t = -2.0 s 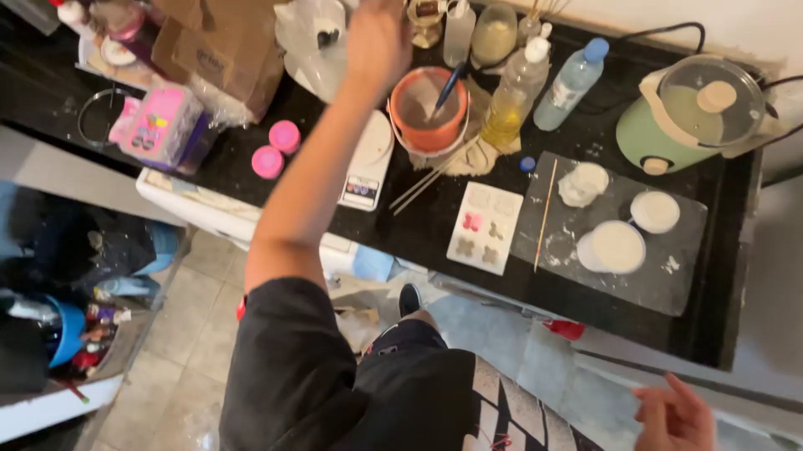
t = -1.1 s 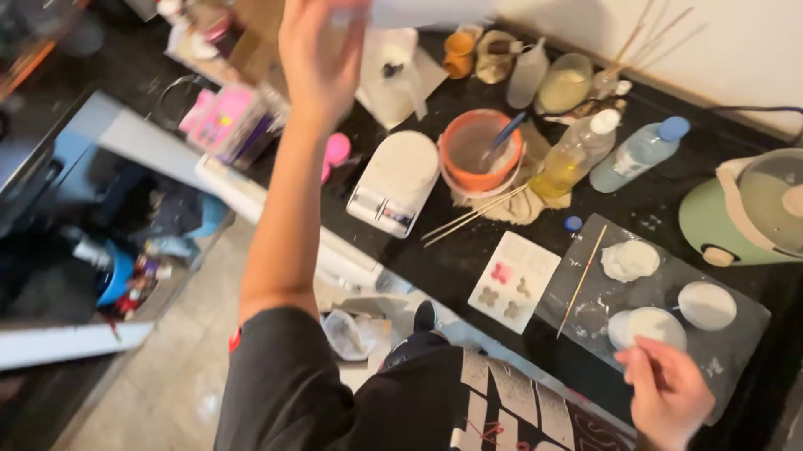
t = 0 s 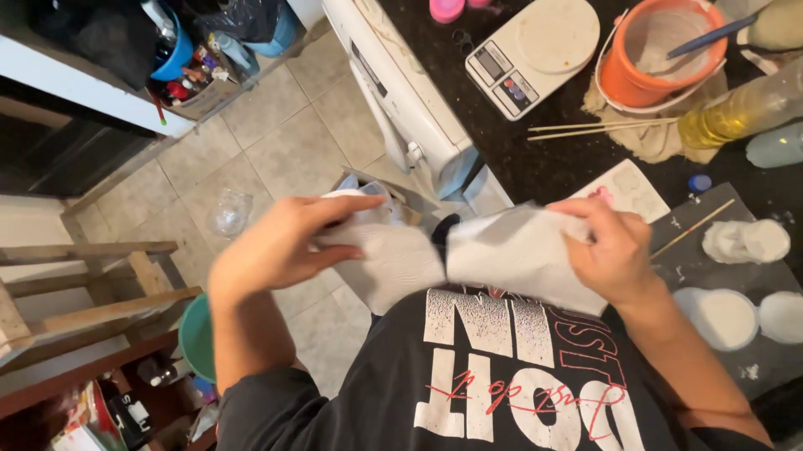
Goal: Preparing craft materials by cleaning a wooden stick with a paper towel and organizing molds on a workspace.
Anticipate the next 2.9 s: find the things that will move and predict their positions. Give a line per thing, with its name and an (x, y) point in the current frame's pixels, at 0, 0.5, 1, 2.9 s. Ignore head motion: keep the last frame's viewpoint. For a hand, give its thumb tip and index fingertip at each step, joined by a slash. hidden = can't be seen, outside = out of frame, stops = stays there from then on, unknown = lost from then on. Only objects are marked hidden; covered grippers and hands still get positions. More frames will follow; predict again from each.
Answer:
white paper towel roll: (366, 241) outside hidden outside
white paper towel sheet: (524, 254) (557, 177) (573, 188) (606, 101)
clear bottle of yellow oil: (747, 110) (747, 110) (747, 110) (788, 124)
left hand: (357, 252)/(375, 198) outside unknown
right hand: (577, 216)/(575, 203) (624, 146)/(636, 146) (643, 169)/(653, 165) (729, 146)/outside

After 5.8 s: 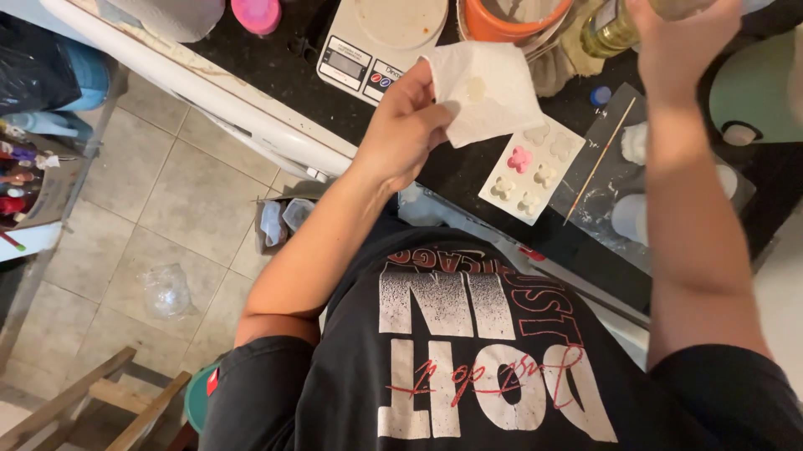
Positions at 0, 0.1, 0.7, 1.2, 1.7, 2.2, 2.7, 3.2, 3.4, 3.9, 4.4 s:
white paper towel sheet: (484, 90) (475, 91) (463, 89) (449, 83) (470, 112) (475, 109) (467, 115) (489, 125) (484, 123) (484, 120) (496, 115)
thin wooden skewer: hidden hidden hidden hidden (477, 103) (528, 108) (556, 109) (523, 123) (512, 125) (553, 100) (591, 60)
thin wooden skewer: hidden hidden hidden hidden (477, 99) (528, 105) (556, 106) (523, 121) (512, 123) (553, 97) (590, 58)
left hand: (459, 108)/(469, 74) (451, 108)/(460, 71) (437, 109)/(447, 68) (421, 109)/(426, 74) (435, 143)/(457, 90) (432, 137)/(459, 84) (422, 147)/(453, 93) (438, 155)/(477, 102) (417, 101)/(459, 102) (427, 99)/(463, 102) (481, 143)/(495, 96)

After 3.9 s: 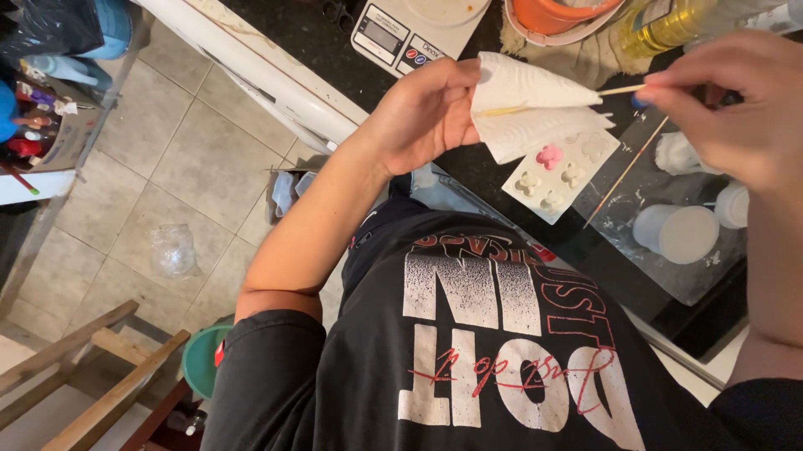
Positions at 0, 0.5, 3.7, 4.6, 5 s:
white paper towel sheet: (533, 106) (546, 101) (598, 63) stops
thin wooden skewer: (602, 94) (649, 55) (740, 180) (761, 135) (762, 136)
thin wooden skewer: (602, 91) (649, 53) (741, 172) (759, 130) (746, 127)
left hand: (476, 78)/(513, 85) (526, 131)/(549, 82) (559, 81)/(570, 72) (652, 189)/(658, 185) (632, 180)/(635, 182)
right hand: (639, 86)/(652, 78) (684, 76)/(695, 63) outside (702, 136)/(712, 149) (794, 112)/outside

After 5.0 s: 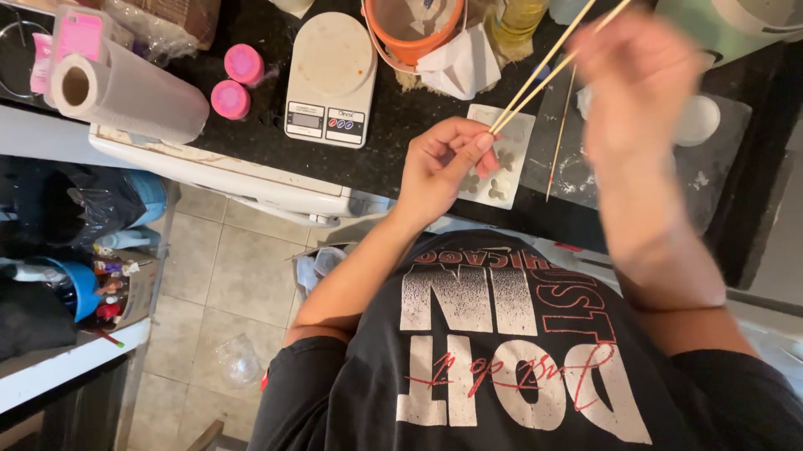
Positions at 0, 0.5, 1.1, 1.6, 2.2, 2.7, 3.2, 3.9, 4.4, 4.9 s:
thin wooden skewer: (561, 65) (575, 70) (605, 68) (478, 79) (446, 89) (514, 22) (564, 92) (567, 154) (597, 117) (618, 82)
thin wooden skewer: (543, 64) (437, 73) (457, 81) (391, 38) (316, 3) (433, 61) (476, 128) (478, 196) (487, 171) (547, 141)
left hand: (486, 141)/(495, 142) (495, 143)/(485, 137) (487, 135)/(492, 158) (483, 64)/(488, 56) outside (474, 100)/(478, 106) (511, 161)/(504, 169) (546, 219)/(549, 217) (529, 183)/(525, 187) (557, 179)/(575, 196)
right hand: (578, 36)/(591, 38) (515, 107)/(530, 111) (524, 113)/(528, 119) (465, 173)/(469, 183) (477, 185)/(465, 190) (510, 64)/(500, 48) (576, 56)/(567, 68) (544, 149)/(579, 142) (667, 40)/(658, 44) (572, 101)/(563, 96)

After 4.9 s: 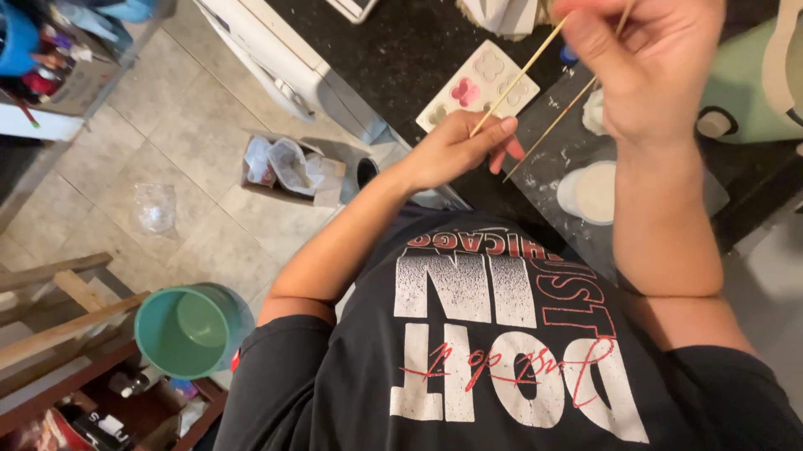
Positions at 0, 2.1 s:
thin wooden skewer: (625, 18) (616, 69)
thin wooden skewer: (524, 69) (424, 49)
left hand: (514, 125)/(523, 160) (412, 84)/(415, 87)
right hand: (567, 12)/(564, 12) (688, 24)/(708, 27)

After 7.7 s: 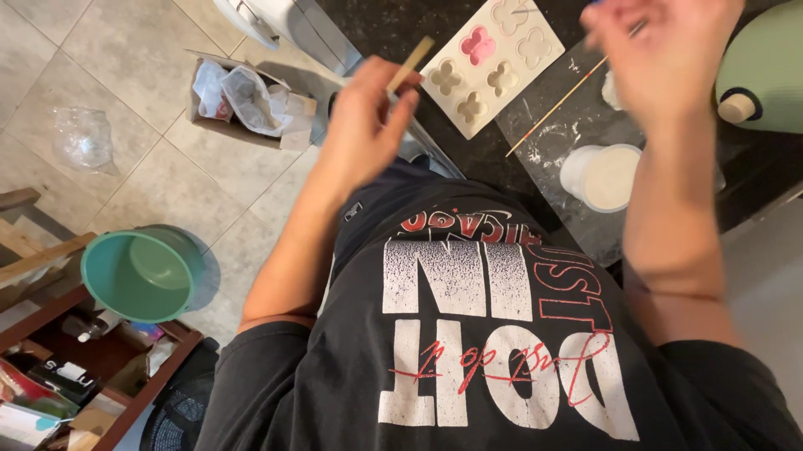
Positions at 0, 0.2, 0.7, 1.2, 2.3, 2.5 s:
thin wooden skewer: (405, 69) (504, 126) (646, 126) (607, 106) (691, 50) (658, 32)
left hand: (416, 97)/(422, 88) (478, 142)/(487, 131) (496, 164)/(495, 160) (427, 108)/(434, 109) (471, 138)/(478, 129) (471, 140)/(460, 139)
right hand: (578, 24)/(583, 19) (497, 138)/(503, 108) (766, 90)/(739, 110) (735, 99)/(731, 110) (689, 48)/(693, 59) (638, 32)/(640, 46)

